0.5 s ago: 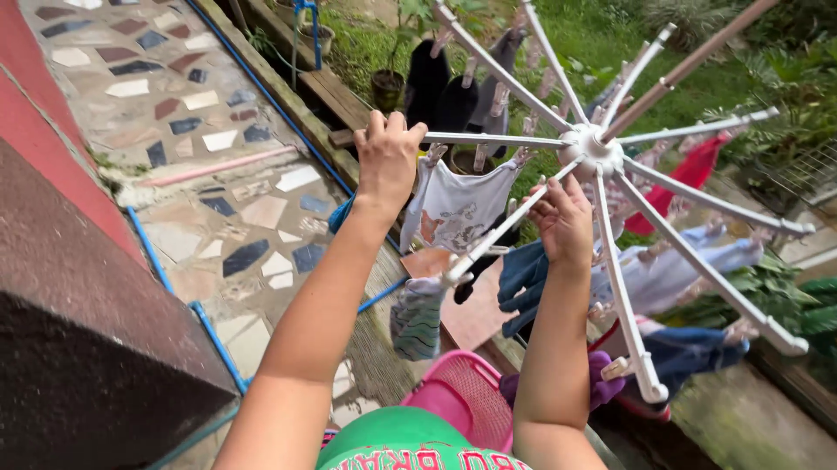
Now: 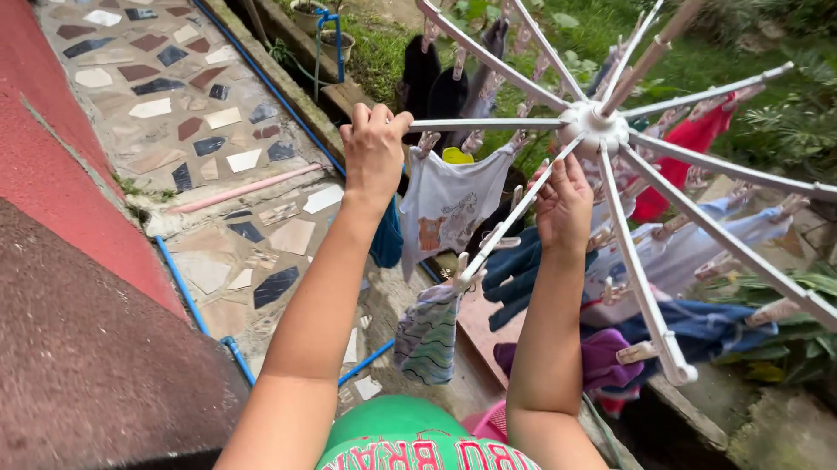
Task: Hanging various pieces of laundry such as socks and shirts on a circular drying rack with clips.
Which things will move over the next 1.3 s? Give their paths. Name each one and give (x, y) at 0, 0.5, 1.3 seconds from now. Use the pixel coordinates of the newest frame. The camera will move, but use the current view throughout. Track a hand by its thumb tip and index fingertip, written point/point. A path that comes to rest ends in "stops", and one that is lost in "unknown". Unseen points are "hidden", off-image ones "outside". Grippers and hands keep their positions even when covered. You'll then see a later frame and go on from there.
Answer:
white circular clip drying rack with laundry: (594, 131) (551, 83) (494, 21)
left hand: (401, 128)/(409, 121) (349, 108)/(356, 104) (283, 54)/(293, 46)
right hand: (561, 159)/(558, 144) (539, 132)/(540, 109) (479, 73)/(483, 48)

